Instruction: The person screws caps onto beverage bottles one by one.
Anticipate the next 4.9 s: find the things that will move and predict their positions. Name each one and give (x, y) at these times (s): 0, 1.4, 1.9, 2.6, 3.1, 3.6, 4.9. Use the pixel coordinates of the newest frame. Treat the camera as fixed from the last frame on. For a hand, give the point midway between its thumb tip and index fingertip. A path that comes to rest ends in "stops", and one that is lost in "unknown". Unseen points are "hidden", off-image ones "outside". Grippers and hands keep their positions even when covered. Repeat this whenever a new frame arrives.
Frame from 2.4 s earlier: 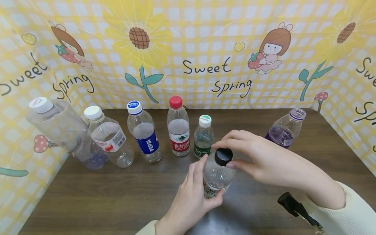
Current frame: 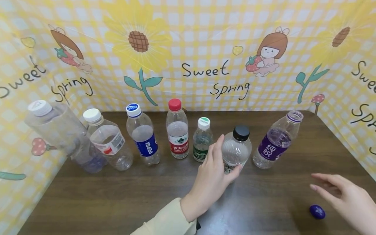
clear bottle with white label: (234, 155) (237, 134) stops
black bottle cap: (241, 133) (244, 111) stops
clear bottle with purple label: (276, 142) (276, 142) (276, 142) (276, 142) (280, 138) (281, 138) (273, 159)
purple bottle cap: (317, 211) (318, 212) (319, 212) (324, 206) (318, 197) (319, 185) (313, 161)
left hand: (225, 150) (229, 129) (249, 141) (270, 144) (267, 138) (268, 137) (255, 157)
right hand: (301, 180) (304, 211) (305, 211) (309, 202) (304, 194) (304, 182) (298, 161)

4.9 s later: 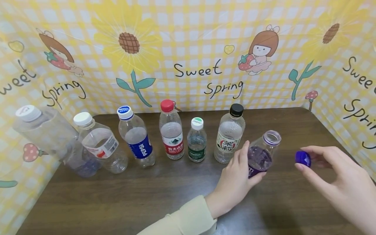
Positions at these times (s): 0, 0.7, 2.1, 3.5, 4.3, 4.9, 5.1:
clear bottle with purple label: (260, 159) (225, 169) (202, 178) stops
purple bottle cap: (303, 159) (260, 149) (207, 154) stops
left hand: (249, 156) (217, 166) (194, 173) stops
right hand: (291, 158) (248, 149) (200, 153) stops

